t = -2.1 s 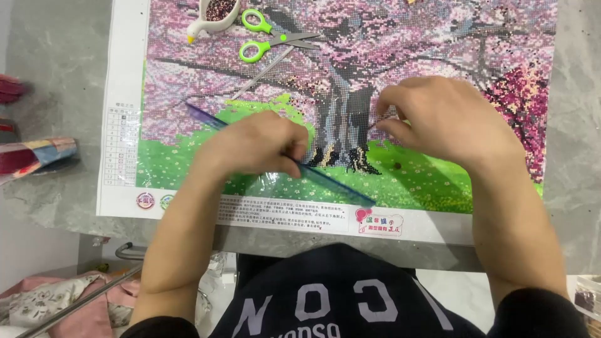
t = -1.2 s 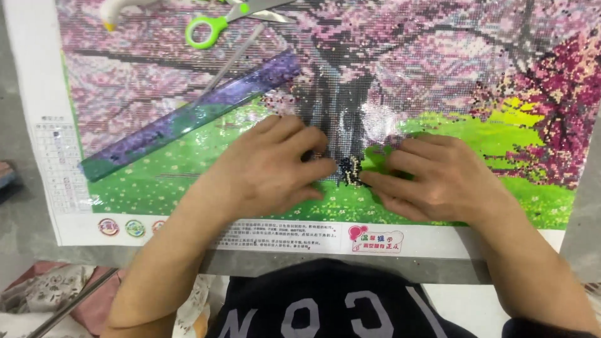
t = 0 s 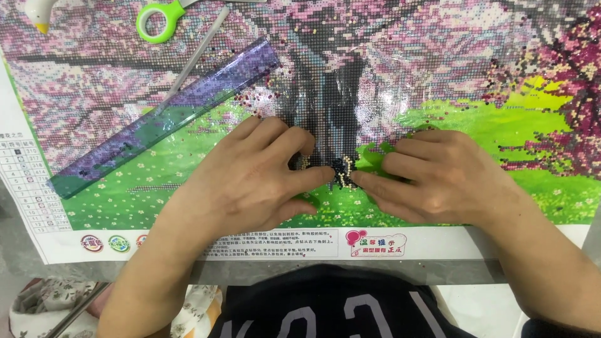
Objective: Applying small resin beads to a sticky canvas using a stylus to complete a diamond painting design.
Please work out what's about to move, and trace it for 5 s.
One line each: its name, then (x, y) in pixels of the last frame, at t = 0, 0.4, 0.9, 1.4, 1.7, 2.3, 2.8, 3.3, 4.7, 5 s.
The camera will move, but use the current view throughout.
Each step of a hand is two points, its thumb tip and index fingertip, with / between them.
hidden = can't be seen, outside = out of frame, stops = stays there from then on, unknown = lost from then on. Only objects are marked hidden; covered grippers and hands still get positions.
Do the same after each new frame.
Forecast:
left hand: (312, 213)/(322, 178) (312, 217)/(324, 178) (313, 220)/(327, 180) (312, 223)/(326, 181) (312, 223)/(336, 172) (314, 224)/(339, 168) (315, 222)/(325, 171) (319, 230)/(321, 177) (314, 227)/(326, 176) (313, 225)/(326, 175)

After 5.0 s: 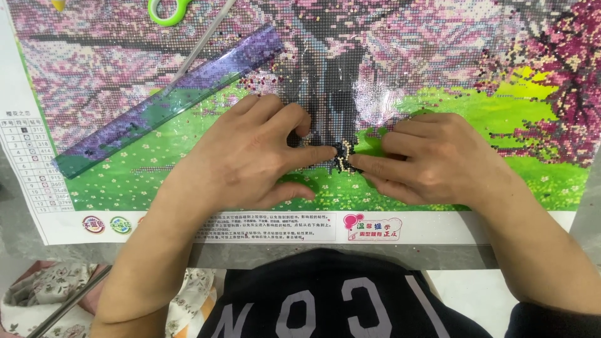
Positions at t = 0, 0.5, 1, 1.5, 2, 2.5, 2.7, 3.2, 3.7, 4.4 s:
white translucent stylus: (201, 44) (201, 44) (201, 44) (201, 44) (201, 44) (199, 45) (203, 48) (232, 55) (247, 108) (267, 111)
left hand: (314, 204)/(328, 154) (314, 205)/(326, 154) (303, 215)/(315, 163) (221, 271)/(332, 191) (214, 68)/(202, 74) (195, 62)/(164, 51) (185, 60)/(171, 68) (221, 77)/(236, 57) (274, 108)/(285, 105) (288, 134)/(304, 129)
right hand: (367, 170)/(357, 159) (367, 171)/(355, 161) (387, 170)/(363, 163) (389, 171)/(365, 165) (393, 152)/(386, 155) (386, 160)/(378, 161) (382, 162)/(374, 166) (362, 157)/(348, 158) (382, 152)/(327, 158) (374, 151)/(332, 159)

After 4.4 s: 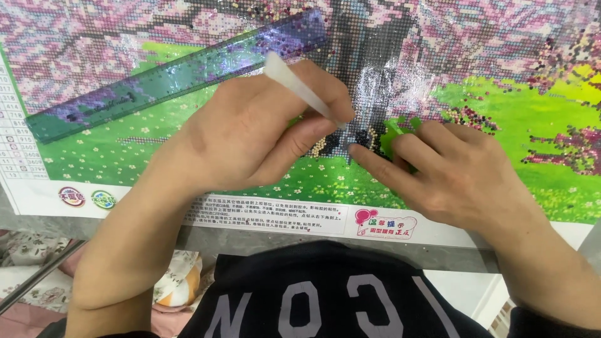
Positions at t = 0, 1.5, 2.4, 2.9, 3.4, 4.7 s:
white translucent stylus: (304, 91) (329, 119) (335, 125) (345, 147) (360, 158) (357, 156)
left hand: (323, 122)/(340, 116) (340, 140)/(349, 126) (346, 144)/(349, 129) (352, 156)/(354, 155) (351, 167)/(355, 168) (354, 173)/(355, 168)
right hand: (403, 145)/(355, 149) (365, 162)/(372, 169) (370, 162)/(348, 154) (367, 177)/(376, 180) (367, 175)/(372, 175) (374, 171)/(362, 171)

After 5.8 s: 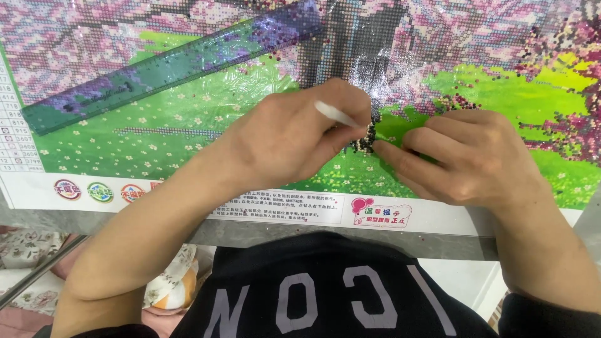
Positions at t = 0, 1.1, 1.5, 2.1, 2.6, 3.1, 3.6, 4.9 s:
white translucent stylus: (340, 116) (393, 139) (353, 77) (338, 72) (338, 73) (340, 99) (333, 103) (324, 144)
left hand: (360, 126)/(359, 114) (364, 123)/(381, 131) (371, 115)/(364, 103) (359, 114)/(351, 96) (356, 113)/(350, 95) (357, 106)/(351, 102) (360, 109)/(353, 101) (382, 181)/(376, 172)
right hand: (380, 144)/(391, 151) (380, 137)/(389, 141) (386, 139)/(379, 136) (377, 144)/(364, 141) (383, 133)/(362, 127) (374, 135)/(370, 137) (373, 131)/(365, 133) (398, 193)/(414, 156)

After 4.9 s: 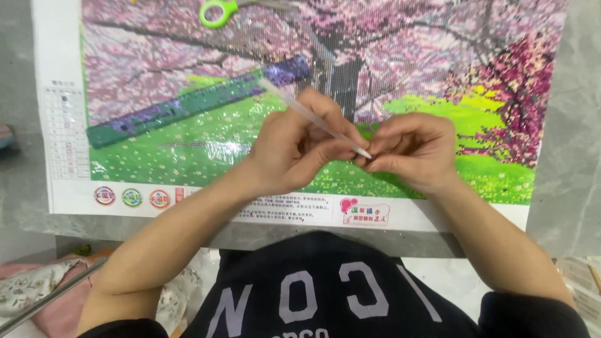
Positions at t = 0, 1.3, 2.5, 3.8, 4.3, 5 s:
white translucent stylus: (316, 118) (169, 58) (231, 37) (222, 29) (229, 32) (213, 11)
left hand: (354, 142)/(349, 134) (210, 68)/(208, 56) (253, 45)/(251, 38) (249, 39)/(249, 31) (251, 41)/(250, 33) (247, 30)/(242, 24)
right hand: (371, 169)/(377, 137) (395, 104)/(399, 86) (417, 88)/(407, 82) (409, 92)/(399, 89) (406, 96)/(397, 92) (404, 96)/(396, 92)

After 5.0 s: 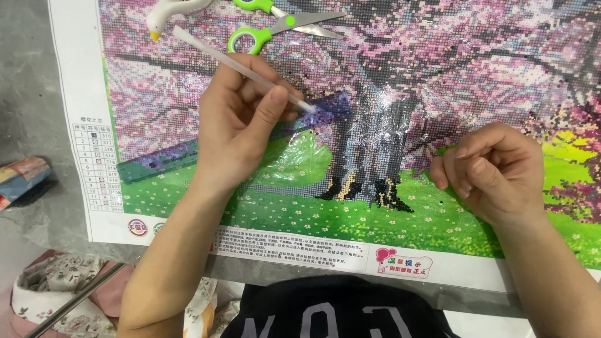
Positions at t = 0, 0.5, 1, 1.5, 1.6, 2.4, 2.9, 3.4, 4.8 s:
white translucent stylus: (244, 70) (279, 87) (283, 89) (286, 88) (274, 78) (291, 164) (338, 204) (356, 196) (385, 205)
left hand: (283, 90)/(277, 82) (308, 94)/(307, 84) (309, 94)/(308, 85) (311, 92)/(313, 85) (311, 88)/(311, 83) (341, 193)/(335, 180) (379, 210)/(383, 201) (384, 191)/(389, 185) (386, 186)/(399, 186)
right hand: (472, 164)/(460, 155) (469, 165)/(459, 156) (468, 167)/(458, 159) (467, 168)/(457, 158) (467, 168)/(456, 160) (464, 167)/(454, 158) (460, 170)/(451, 160) (457, 174)/(450, 162) (458, 173)/(449, 157)

